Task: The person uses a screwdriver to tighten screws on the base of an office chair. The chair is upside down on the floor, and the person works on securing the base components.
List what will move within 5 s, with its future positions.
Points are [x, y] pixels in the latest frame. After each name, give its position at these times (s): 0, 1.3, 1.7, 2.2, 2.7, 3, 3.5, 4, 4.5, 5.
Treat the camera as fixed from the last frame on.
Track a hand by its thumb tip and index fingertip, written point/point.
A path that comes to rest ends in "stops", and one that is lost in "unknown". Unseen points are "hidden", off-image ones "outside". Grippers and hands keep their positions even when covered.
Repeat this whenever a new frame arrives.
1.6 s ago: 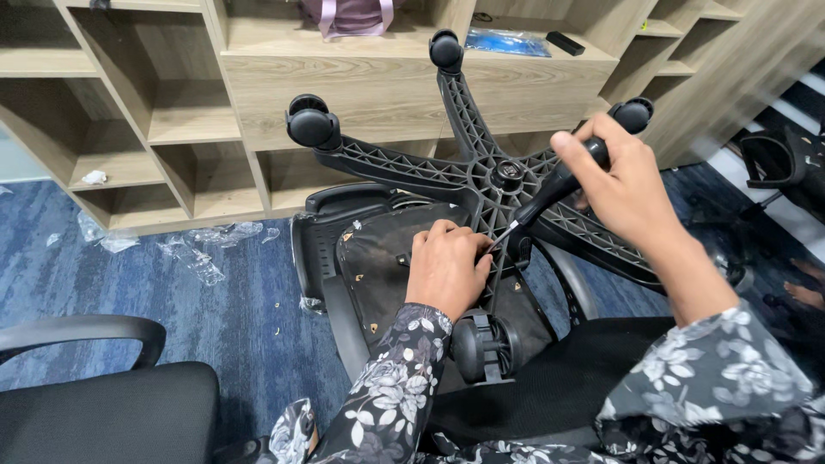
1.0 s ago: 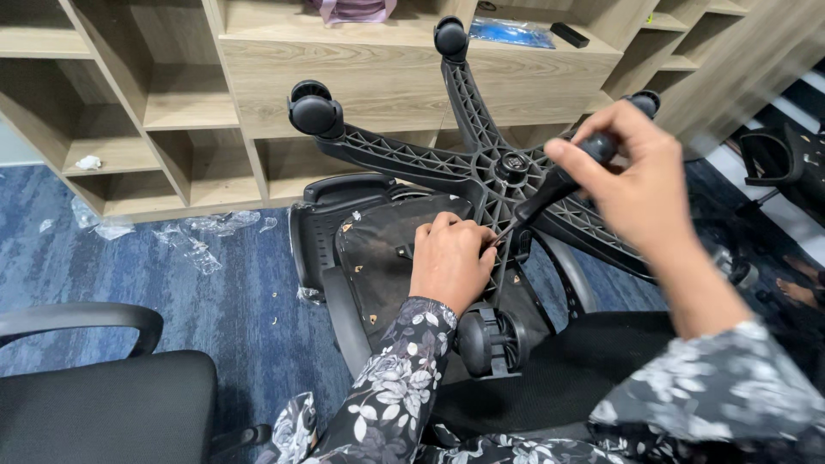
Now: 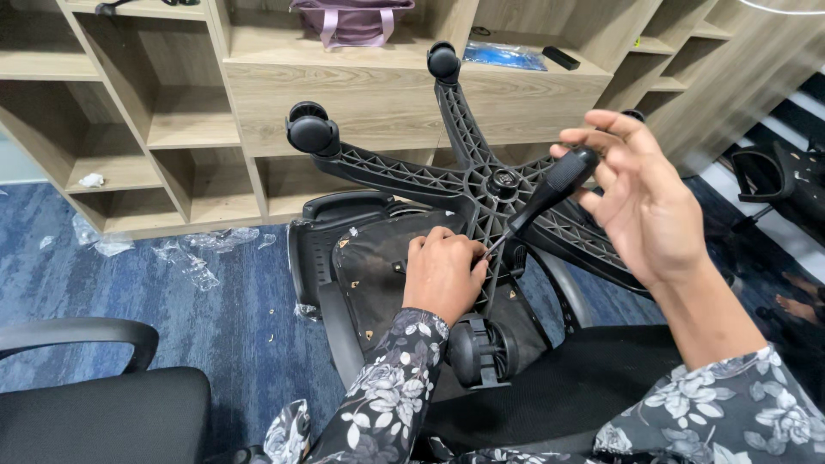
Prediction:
black-handled screwdriver: [543, 198] [551, 209] [547, 209] [552, 223] [552, 231] [561, 233] stops
left hand: [486, 262]/[481, 256] [486, 264]/[485, 256] [485, 264]/[485, 254] [484, 266]/[485, 250] [485, 267]/[484, 252] [488, 275]/[486, 245] [487, 278]/[477, 226] [487, 277]/[478, 235] [485, 275]/[480, 245] [484, 273]/[480, 260]
right hand: [615, 153]/[593, 130] [560, 158]/[589, 180] [658, 121]/[578, 117] [578, 225]/[583, 179] [566, 253]/[583, 173] [559, 237]/[594, 200] [569, 222]/[591, 195] [581, 193]/[578, 189] [610, 242]/[601, 219] [606, 232]/[610, 185]

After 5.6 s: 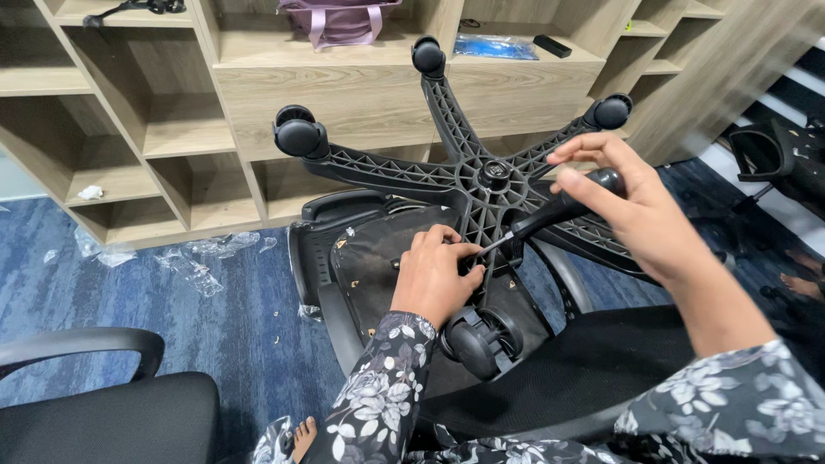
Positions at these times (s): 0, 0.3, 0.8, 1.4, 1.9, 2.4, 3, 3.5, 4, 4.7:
right hand: [566, 184]/[563, 165] [595, 207]/[580, 179] [547, 194]/[560, 156] [564, 166]/[580, 180] [567, 201]/[564, 174] [575, 208]/[547, 164] [556, 190]/[552, 170] [550, 157]/[565, 172] [583, 187]/[578, 166] [584, 191]/[575, 173]

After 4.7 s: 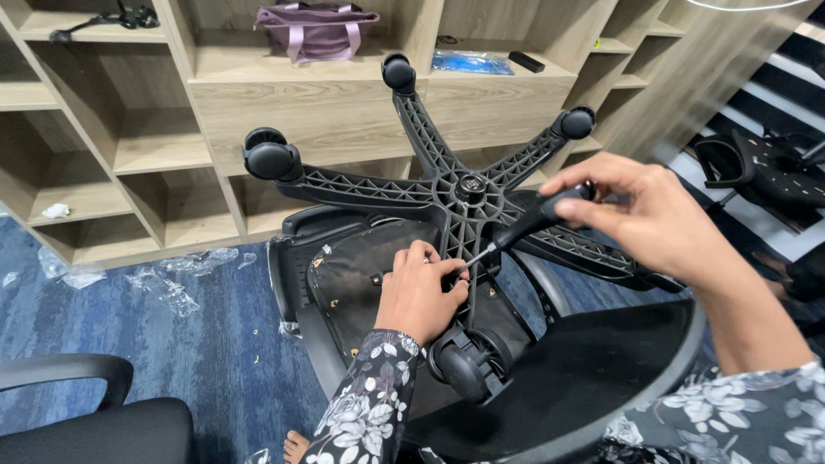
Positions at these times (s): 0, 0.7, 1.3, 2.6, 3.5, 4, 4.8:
black-handled screwdriver: [528, 224] [534, 228] [530, 253] [492, 222] [491, 232] [488, 223] [493, 239]
left hand: [463, 285]/[463, 272] [468, 289]/[466, 278] [454, 296]/[453, 287] [450, 285]/[447, 281] [447, 282]/[450, 272] [449, 279]/[450, 275] [442, 291]/[443, 280]
right hand: [561, 213]/[552, 195] [581, 215]/[568, 195] [542, 252]/[542, 221] [511, 236]/[527, 194] [483, 233]/[512, 214] [511, 231]/[524, 203] [499, 227]/[538, 223]

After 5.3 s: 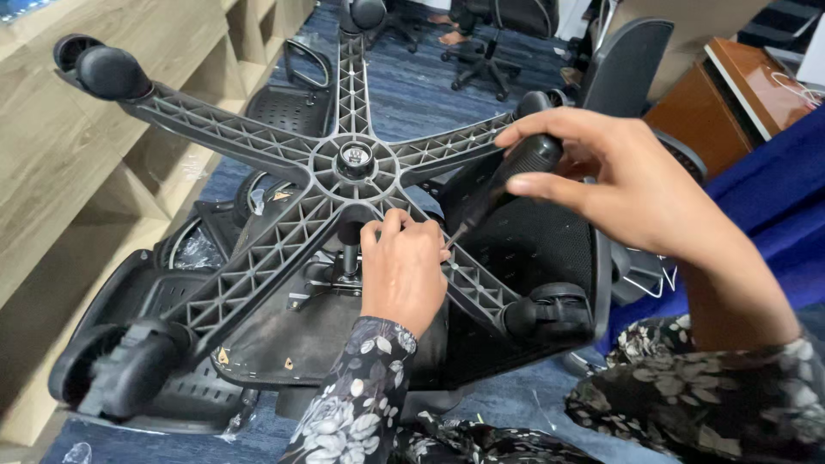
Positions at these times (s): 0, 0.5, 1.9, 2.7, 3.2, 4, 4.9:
black-handled screwdriver: [505, 184] [499, 180] [484, 172] [494, 188] [503, 185] [502, 183] [494, 178]
left hand: [438, 251]/[436, 252] [438, 252]/[441, 244] [455, 254]/[450, 238] [443, 250]/[438, 241] [451, 256]/[440, 224] [443, 251]/[432, 239] [448, 248]/[437, 244]
right hand: [511, 186]/[501, 143] [526, 154]/[530, 131] [516, 160]/[496, 115] [492, 186]/[505, 137] [496, 161]/[530, 146] [494, 146]/[528, 142] [481, 160]/[513, 132]

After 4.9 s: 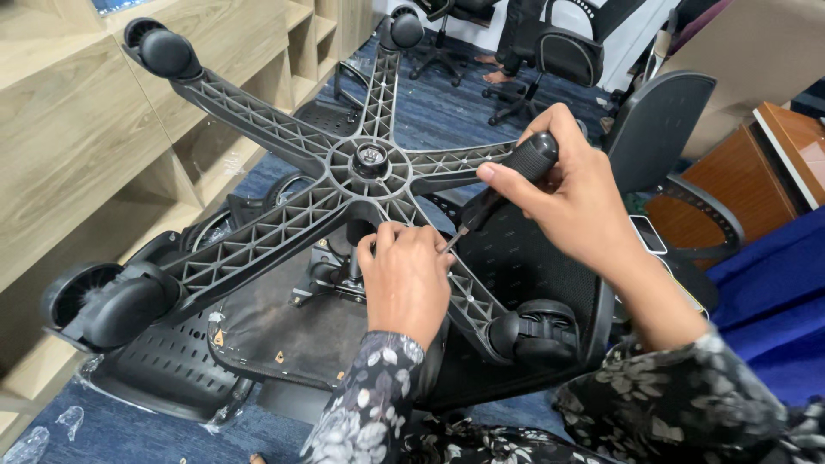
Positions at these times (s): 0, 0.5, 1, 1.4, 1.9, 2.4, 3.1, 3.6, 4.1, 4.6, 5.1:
black-handled screwdriver: [500, 192] [492, 176] [487, 181] [495, 176] [492, 178] [488, 191] [474, 191] [472, 173] [464, 177] [463, 186] [485, 177]
left hand: [449, 257]/[439, 252] [452, 254]/[440, 237] [450, 266]/[445, 244] [447, 253]/[442, 245] [458, 255]/[444, 236] [437, 255]/[452, 224] [462, 243]/[449, 218] [452, 235]/[448, 218] [454, 250]/[464, 199] [453, 249]/[449, 218] [455, 239]/[438, 205]
right hand: [489, 173]/[523, 151] [503, 169]/[529, 121] [500, 169]/[511, 119] [508, 162]/[510, 102] [495, 170]/[527, 114] [503, 180]/[485, 138] [499, 183]/[474, 148] [496, 179]/[498, 115] [482, 175]/[477, 124] [482, 195]/[453, 145] [466, 175]/[490, 148]

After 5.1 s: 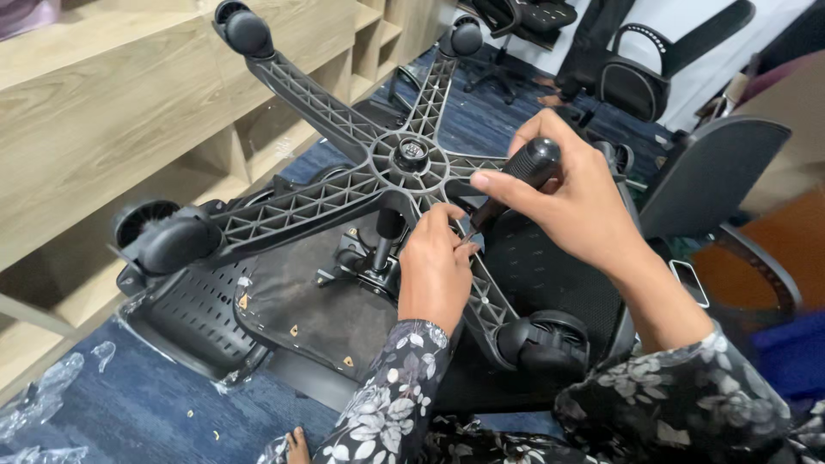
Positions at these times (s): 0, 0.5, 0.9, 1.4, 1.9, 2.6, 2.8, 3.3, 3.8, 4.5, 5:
black-handled screwdriver: [508, 189] [513, 198] [512, 188] [503, 196] [527, 183] [514, 189] [517, 193] [519, 179] [520, 181] [504, 181] [516, 172]
left hand: [470, 245]/[459, 210] [464, 248]/[465, 215] [475, 242]/[461, 212] [467, 245]/[461, 186] [479, 230]/[470, 226] [511, 234]/[489, 233] [503, 223]/[492, 233] [499, 209]/[487, 226] [495, 211]/[486, 220] [483, 211]/[477, 213] [482, 216]/[474, 208]
right hand: [490, 184]/[518, 163] [506, 198]/[500, 164] [495, 199]/[512, 134] [500, 205]/[498, 150] [515, 163]/[533, 114] [493, 175]/[559, 135] [489, 177]/[542, 136] [538, 169]/[513, 106] [490, 165]/[542, 140] [498, 158]/[538, 138] [514, 165]/[518, 127]

